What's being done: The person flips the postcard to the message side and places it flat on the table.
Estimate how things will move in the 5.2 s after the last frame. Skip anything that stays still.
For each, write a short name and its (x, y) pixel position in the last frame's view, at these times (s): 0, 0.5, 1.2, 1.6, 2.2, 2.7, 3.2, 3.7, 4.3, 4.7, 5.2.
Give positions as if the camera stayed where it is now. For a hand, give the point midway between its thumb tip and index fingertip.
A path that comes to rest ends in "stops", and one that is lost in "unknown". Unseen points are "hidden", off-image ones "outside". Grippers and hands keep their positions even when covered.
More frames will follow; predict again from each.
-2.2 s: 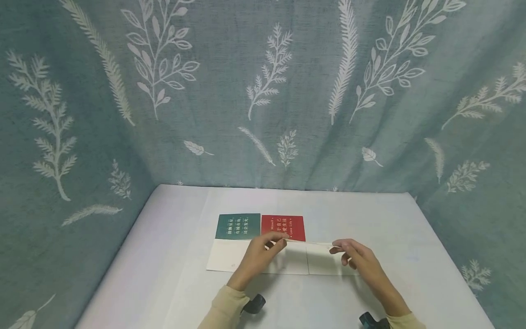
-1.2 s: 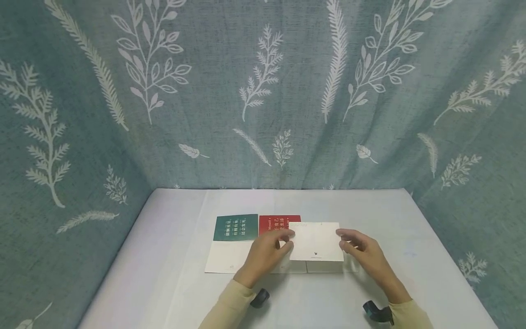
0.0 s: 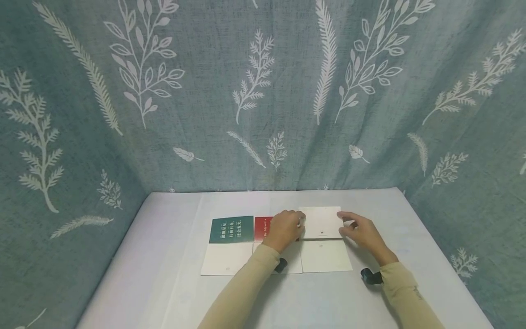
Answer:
red postcard with white back: (263, 228) (263, 228) (263, 228) (263, 228) (263, 228) (263, 228) (271, 225) (271, 223) (271, 220) stops
left hand: (295, 220) (295, 223) (292, 222) (278, 220) (260, 220) stops
right hand: (333, 221) (331, 223) (331, 224) (325, 220) (298, 222) (285, 223) (283, 225) (283, 223) stops

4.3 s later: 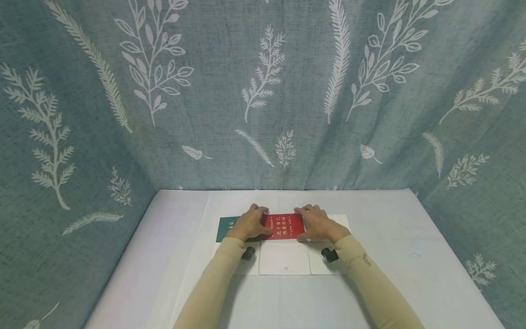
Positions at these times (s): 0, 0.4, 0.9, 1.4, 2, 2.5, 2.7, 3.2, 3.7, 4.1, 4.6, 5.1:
red postcard with white back: (284, 227) (283, 226) (281, 225) (278, 226) (278, 230) (283, 243) (279, 250) (280, 260) (282, 263) (278, 263) (276, 260) (273, 256)
left hand: (264, 221) (264, 220) (265, 220) (265, 219) (262, 213) (263, 219) (262, 224) (260, 239) stops
right hand: (289, 223) (289, 223) (290, 221) (296, 221) (299, 221) (306, 221) (306, 227) (307, 244) (308, 247) (310, 247) stops

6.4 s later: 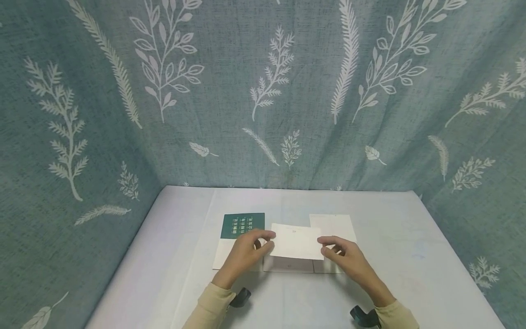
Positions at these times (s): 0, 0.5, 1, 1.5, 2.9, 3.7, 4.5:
red postcard with white back: (297, 241) (295, 237) (290, 229) (289, 222) (289, 226) stops
left hand: (267, 239) (265, 233) (262, 226) (263, 219) (265, 223) (264, 224) (230, 214)
right hand: (312, 244) (310, 238) (305, 230) (302, 225) (302, 228) (302, 228) (296, 223)

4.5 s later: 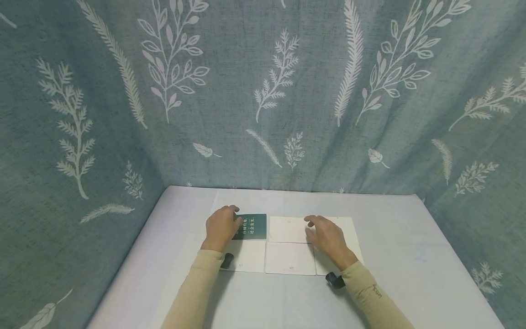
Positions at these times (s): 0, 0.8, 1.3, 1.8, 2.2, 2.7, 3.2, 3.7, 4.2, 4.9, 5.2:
green postcard with white back: (247, 227) (247, 227) (247, 227) (246, 226) (246, 223) (245, 218) (258, 220) (268, 233) (274, 246) (276, 251) (276, 251)
left hand: (233, 214) (220, 221) (222, 223) (223, 221) (219, 214) (218, 209) (225, 210) (236, 223) (242, 239) (244, 244) (244, 246)
right hand: (299, 224) (268, 223) (258, 225) (256, 225) (257, 225) (259, 219) (272, 215) (280, 226) (286, 238) (288, 246) (289, 246)

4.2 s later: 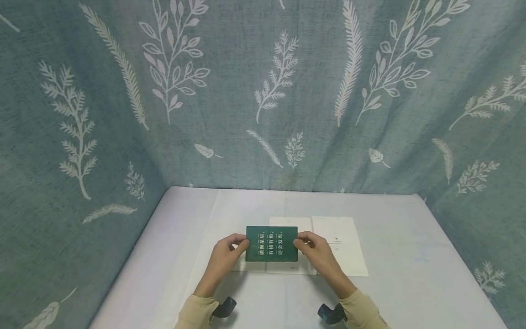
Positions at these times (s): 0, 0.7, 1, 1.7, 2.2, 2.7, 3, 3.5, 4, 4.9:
green postcard with white back: (272, 244) (273, 248) (273, 247) (274, 252) (272, 252) (271, 252) (268, 250) (260, 244) (255, 233) (246, 223)
left hand: (243, 239) (244, 244) (245, 246) (238, 252) (242, 250) (242, 250) (239, 248) (231, 242) (227, 231) (221, 221)
right hand: (286, 238) (288, 245) (289, 246) (289, 248) (286, 253) (284, 255) (281, 252) (273, 247) (267, 235) (258, 223)

